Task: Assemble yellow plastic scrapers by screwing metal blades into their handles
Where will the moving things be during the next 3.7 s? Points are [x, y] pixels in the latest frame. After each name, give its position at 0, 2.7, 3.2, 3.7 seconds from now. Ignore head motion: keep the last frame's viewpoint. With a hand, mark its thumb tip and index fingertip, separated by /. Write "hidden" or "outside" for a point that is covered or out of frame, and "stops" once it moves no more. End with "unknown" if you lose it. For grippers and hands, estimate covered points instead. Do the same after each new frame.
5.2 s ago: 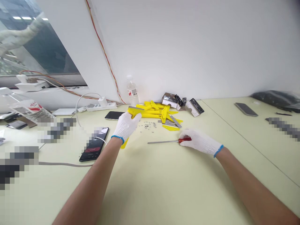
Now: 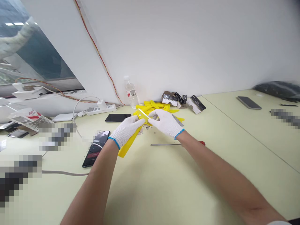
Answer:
yellow plastic scraper with metal blade: [134, 133] [135, 125] [136, 127] [134, 125]
left hand: [146, 118]/[143, 121] [147, 121]/[149, 119] [147, 122]/[150, 120] [144, 120]/[142, 117]

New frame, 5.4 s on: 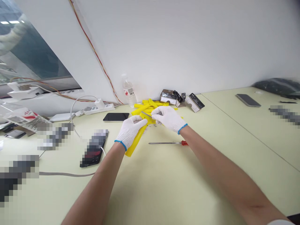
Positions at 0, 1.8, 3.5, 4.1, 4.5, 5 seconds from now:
yellow plastic scraper with metal blade: [138, 131] [141, 132] [144, 128] stops
left hand: [145, 118]/[144, 119] [150, 119]/[149, 122] [152, 125]/[152, 123] stops

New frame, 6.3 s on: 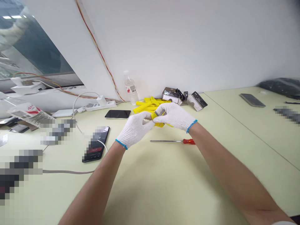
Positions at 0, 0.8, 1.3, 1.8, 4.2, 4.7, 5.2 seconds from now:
right hand: [155, 120]/[157, 118] [157, 122]/[161, 119] [155, 116]/[161, 122] [158, 123]/[161, 119] unknown

